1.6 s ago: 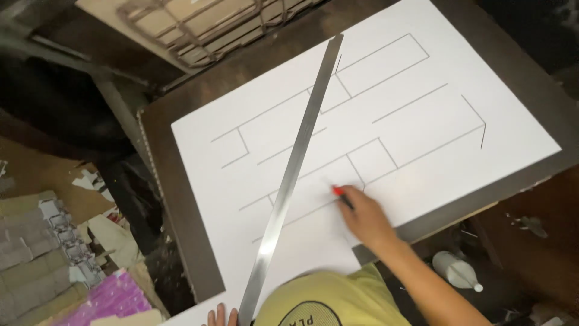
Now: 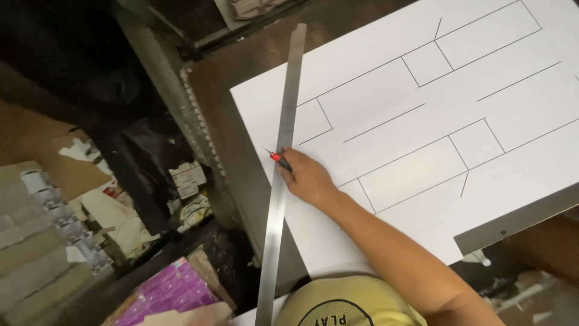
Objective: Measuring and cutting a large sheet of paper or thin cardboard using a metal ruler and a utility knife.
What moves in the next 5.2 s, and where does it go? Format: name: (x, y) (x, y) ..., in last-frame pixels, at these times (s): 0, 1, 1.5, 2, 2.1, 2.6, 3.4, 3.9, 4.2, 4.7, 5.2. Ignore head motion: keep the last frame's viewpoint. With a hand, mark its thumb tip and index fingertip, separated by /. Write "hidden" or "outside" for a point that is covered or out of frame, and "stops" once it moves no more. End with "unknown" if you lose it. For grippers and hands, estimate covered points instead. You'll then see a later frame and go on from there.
red and black utility knife: (284, 164) (334, 98) (324, 96) (321, 96) (321, 97) (321, 96) (320, 95) (320, 97) (317, 94) (320, 95) (318, 110)
right hand: (282, 169)/(284, 150) (331, 92)/(334, 92) (320, 95)/(330, 88) (318, 96)/(330, 87) (317, 97)/(330, 86) (316, 96)/(330, 86) (316, 96)/(329, 86) (317, 99)/(328, 88) (310, 95)/(325, 85) (319, 97)/(327, 89) (313, 111)/(329, 99)

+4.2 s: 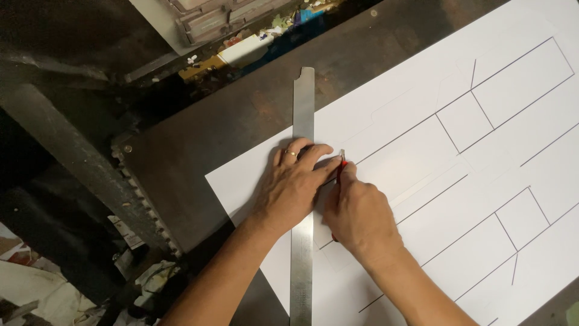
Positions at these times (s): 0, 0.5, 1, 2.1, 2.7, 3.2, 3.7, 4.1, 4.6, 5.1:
long metal ruler: (302, 225) (301, 227) (302, 229) (303, 231) (301, 231) (302, 230) (304, 230) (305, 230) (311, 227) (314, 219)
red and black utility knife: (340, 184) (345, 185) (341, 204) (338, 207) (337, 206) (335, 203) (337, 200) (314, 303) (307, 298) (304, 289)
left hand: (324, 176)/(338, 160) (323, 179)/(338, 164) (324, 185)/(336, 183) (326, 187)/(336, 184) (326, 186)/(333, 185) (327, 188)/(334, 185) (328, 187)/(335, 183) (314, 166)/(317, 136) (331, 152)/(336, 121) (333, 147)/(335, 112)
right hand: (333, 189)/(346, 166) (346, 193)/(351, 172) (337, 210)/(351, 182) (337, 217)/(347, 187) (336, 217)/(345, 185) (328, 214)/(350, 188) (332, 210)/(345, 189) (315, 310)/(309, 276) (309, 287)/(305, 248) (305, 282)/(299, 243)

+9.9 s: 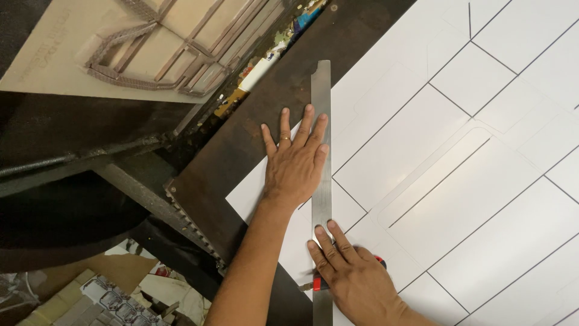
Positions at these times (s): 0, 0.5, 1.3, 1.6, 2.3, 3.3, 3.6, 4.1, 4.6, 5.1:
long metal ruler: (321, 212) (321, 213) (321, 212) (322, 212) (318, 220) (320, 229) stops
red and black utility knife: (324, 282) (324, 281) (325, 283) (325, 282) (323, 282) (352, 176) (342, 171) (339, 167) (335, 166) (336, 197)
left hand: (325, 146)/(322, 116) (324, 145)/(322, 115) (325, 145)/(323, 115) (325, 146)/(323, 116) (319, 205)/(317, 136) (321, 205)/(324, 128) (320, 206)/(324, 128) (319, 203)/(324, 127) (321, 186)/(324, 127) (322, 203)/(323, 126)
right hand: (329, 270)/(312, 243) (331, 277)/(312, 242) (331, 269)/(313, 242) (331, 270)/(313, 243) (329, 278)/(310, 243) (351, 183)/(354, 158) (343, 179)/(346, 154) (339, 179)/(345, 156) (327, 183)/(343, 164) (338, 213)/(346, 182)

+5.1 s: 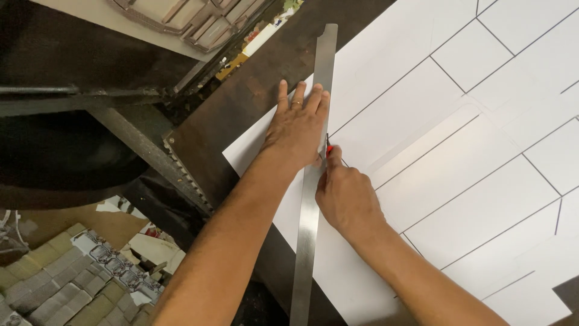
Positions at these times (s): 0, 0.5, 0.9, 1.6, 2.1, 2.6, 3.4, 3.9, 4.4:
red and black utility knife: (328, 159) (329, 165) (328, 165) (333, 134) (330, 129) (328, 165) (314, 219) stops
left hand: (315, 166)/(324, 91) (315, 167)/(324, 93) (314, 165)/(324, 90) (314, 167)/(324, 92) (311, 152)/(324, 92) (315, 167)/(324, 92) stops
right hand: (329, 174)/(340, 146) (328, 182)/(340, 153) (330, 180)/(339, 153) (334, 142)/(342, 120) (322, 142)/(338, 132) (329, 180)/(340, 157) (299, 237)/(316, 182) stops

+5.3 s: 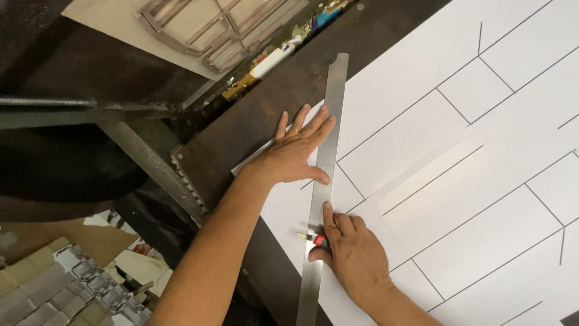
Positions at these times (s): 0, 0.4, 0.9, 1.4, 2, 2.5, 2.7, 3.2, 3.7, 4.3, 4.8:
red and black utility knife: (326, 242) (326, 246) (324, 244) (326, 244) (330, 249) (366, 168) (357, 158) (350, 155) (346, 153) (343, 175) (342, 184)
right hand: (310, 258)/(327, 202) (310, 259)/(321, 205) (311, 260)/(317, 208) (312, 259)/(316, 207) (319, 258)/(324, 219) (361, 172)/(359, 158) (355, 166)/(358, 146) (351, 161)/(356, 141) (343, 162)/(350, 149) (338, 180)/(349, 166) (341, 197)/(351, 170)

